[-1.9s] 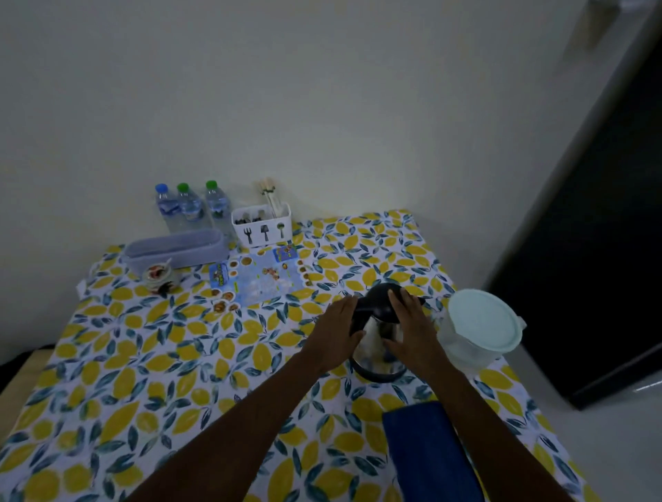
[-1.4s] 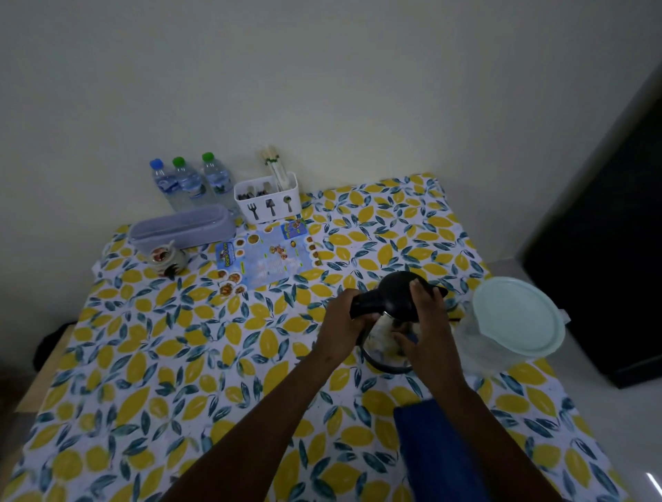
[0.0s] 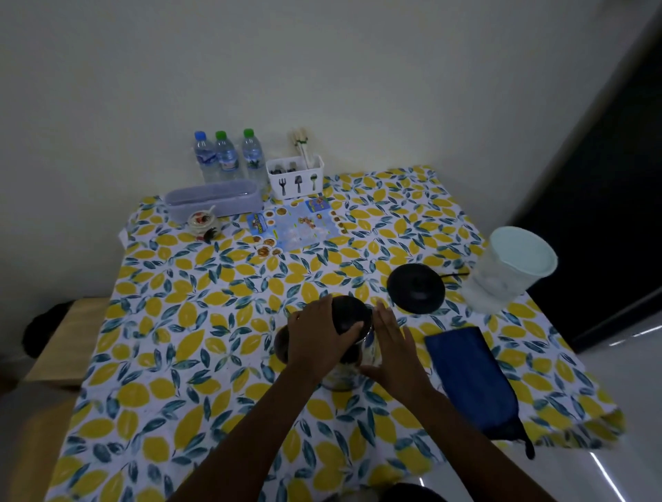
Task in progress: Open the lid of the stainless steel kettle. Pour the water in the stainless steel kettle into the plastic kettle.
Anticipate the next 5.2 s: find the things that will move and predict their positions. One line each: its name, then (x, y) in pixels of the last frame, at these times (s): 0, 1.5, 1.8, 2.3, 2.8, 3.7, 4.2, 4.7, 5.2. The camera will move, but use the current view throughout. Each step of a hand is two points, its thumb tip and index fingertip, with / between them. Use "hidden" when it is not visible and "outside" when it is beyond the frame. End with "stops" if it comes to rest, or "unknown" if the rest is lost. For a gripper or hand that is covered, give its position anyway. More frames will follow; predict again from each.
clear plastic jug with mint lid: (509, 270) (509, 270) (509, 270) (509, 270) (506, 269) (450, 282) (415, 291) (411, 291) (411, 285)
left hand: (360, 321)/(330, 294) (375, 325)/(367, 294) (473, 314)/(465, 287) (553, 262)/(536, 242) (538, 286)/(531, 252) (475, 319)/(469, 254) (445, 315)/(411, 258) (436, 314)/(392, 266) (435, 304)/(387, 261)
right hand: (351, 366)/(377, 308) (400, 365)/(416, 322) (487, 345)/(505, 315) (578, 274)/(578, 269) (538, 257)/(534, 275) (484, 257)/(508, 275) (432, 251)/(451, 265) (411, 252)/(436, 266) (406, 246)/(439, 252)

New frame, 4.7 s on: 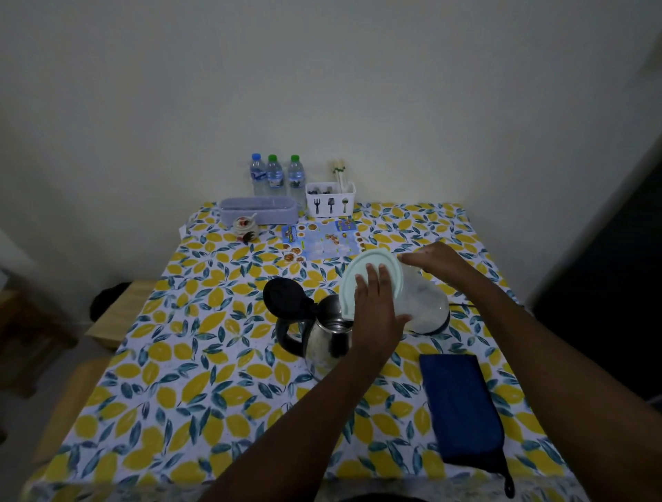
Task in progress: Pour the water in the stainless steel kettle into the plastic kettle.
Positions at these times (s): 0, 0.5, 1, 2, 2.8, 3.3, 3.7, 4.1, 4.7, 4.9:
clear plastic jug with mint lid: (397, 295) (398, 289) (396, 291) (396, 290) (400, 296) (466, 306) (502, 296) (513, 296) (514, 302) (514, 302)
left hand: (413, 314)/(379, 266) (413, 305)/(375, 261) (411, 309)/(372, 265) (409, 309)/(371, 265) (417, 316)/(397, 265) (481, 327)/(487, 279) (514, 318)/(528, 280) (528, 319)/(533, 285) (494, 322)/(497, 292) (453, 335)/(453, 307)
right hand: (398, 258)/(419, 273) (394, 252)/(421, 260) (391, 253)/(416, 264) (389, 252)/(414, 264) (416, 260)/(430, 277) (502, 286)/(515, 304) (544, 288)/(553, 302) (554, 281)/(543, 299) (522, 334)/(547, 317) (474, 353)/(500, 330)

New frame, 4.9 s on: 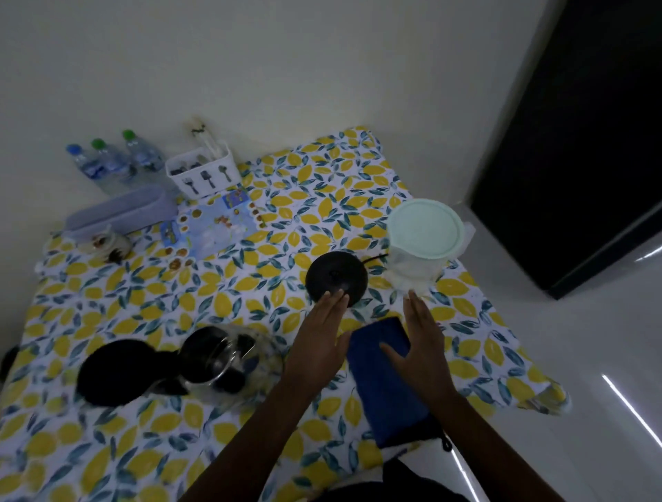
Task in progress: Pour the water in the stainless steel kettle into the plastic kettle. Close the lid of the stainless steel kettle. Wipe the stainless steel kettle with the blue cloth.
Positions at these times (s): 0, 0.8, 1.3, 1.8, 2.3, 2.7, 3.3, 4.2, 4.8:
stainless steel kettle with black lid and handle: (230, 365) (237, 367) (235, 372) (246, 368) (231, 367) (231, 367) (231, 367) (229, 375) (240, 366)
blue cloth: (391, 383) (391, 383) (391, 383) (391, 383) (391, 383) (387, 376) (378, 362) (202, 353) (240, 335)
left hand: (351, 328)/(345, 294) (126, 394)/(72, 369) (206, 371)/(202, 335) (222, 358)/(214, 326) (303, 376)/(303, 344) (351, 385)/(347, 352) (317, 366)/(313, 340) (150, 383)/(147, 370) (194, 374)/(177, 345)
right hand: (380, 338)/(406, 298) (230, 393)/(249, 329) (238, 389)/(255, 327) (242, 385)/(249, 330) (318, 389)/(331, 343) (358, 395)/(376, 355) (376, 367)/(370, 340) (199, 358)/(180, 349) (218, 310)/(206, 318)

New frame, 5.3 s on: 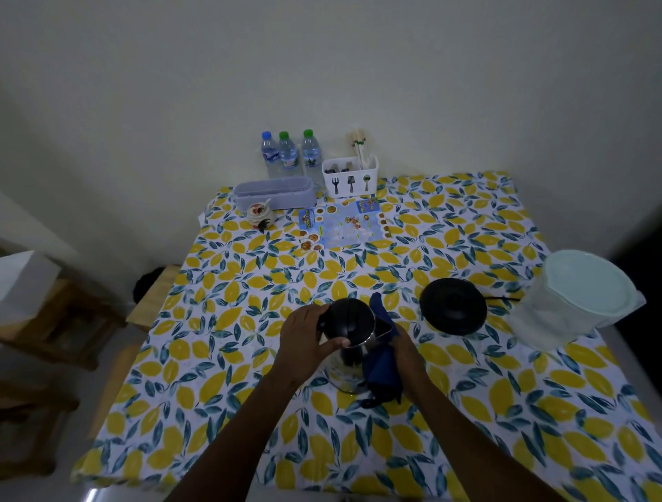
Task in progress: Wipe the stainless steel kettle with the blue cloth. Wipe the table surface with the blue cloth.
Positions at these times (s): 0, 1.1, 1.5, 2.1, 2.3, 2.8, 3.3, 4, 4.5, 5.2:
stainless steel kettle with black lid and handle: (351, 350) (348, 340) (350, 342) (350, 343) (350, 343) (352, 317) (350, 294) stops
blue cloth: (382, 359) (355, 370) (358, 395) (376, 386) (383, 373) (395, 345) (389, 340) (335, 367) (369, 359) (408, 348)
left hand: (349, 335)/(326, 309) (334, 341)/(326, 307) (333, 340)/(325, 305) (332, 339)/(323, 311) (330, 339)/(319, 317) (331, 302)/(323, 296) (324, 287)/(312, 274) (306, 422)/(278, 379) (307, 431)/(278, 381) (307, 431)/(278, 381)
right hand: (382, 334)/(376, 323) (341, 365)/(383, 344) (344, 379)/(386, 367) (369, 385)/(392, 354) (377, 390)/(395, 356) (389, 380)/(401, 340) (368, 365)/(385, 336) (327, 407)/(329, 384) (368, 379)/(366, 353) (399, 368)/(401, 344)

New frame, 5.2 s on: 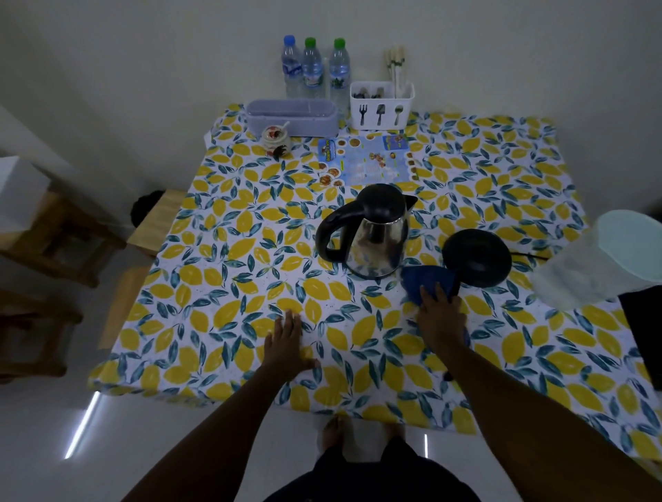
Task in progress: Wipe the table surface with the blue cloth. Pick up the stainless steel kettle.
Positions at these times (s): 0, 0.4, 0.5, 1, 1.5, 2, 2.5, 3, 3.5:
stainless steel kettle with black lid and handle: (375, 234) (375, 234) (375, 234) (375, 234) (375, 234) (375, 234) (373, 236) (458, 222) (497, 236)
blue cloth: (432, 295) (370, 337) (377, 350) (516, 347) (533, 353) (531, 328) stops
left hand: (323, 362)/(294, 314) (323, 363)/(295, 314) (322, 362)/(295, 314) (399, 359)/(390, 319) (426, 351)/(424, 310) (379, 257)/(364, 238) (366, 216)/(350, 219) (452, 200)/(438, 195) (503, 206)/(486, 204)
right hand: (417, 313)/(420, 290) (368, 379)/(364, 354) (380, 393)/(373, 366) (494, 371)/(501, 349) (490, 365)/(498, 345) (410, 257)/(418, 223) (381, 236)/(388, 192) (472, 219)/(498, 174) (518, 231)/(551, 191)

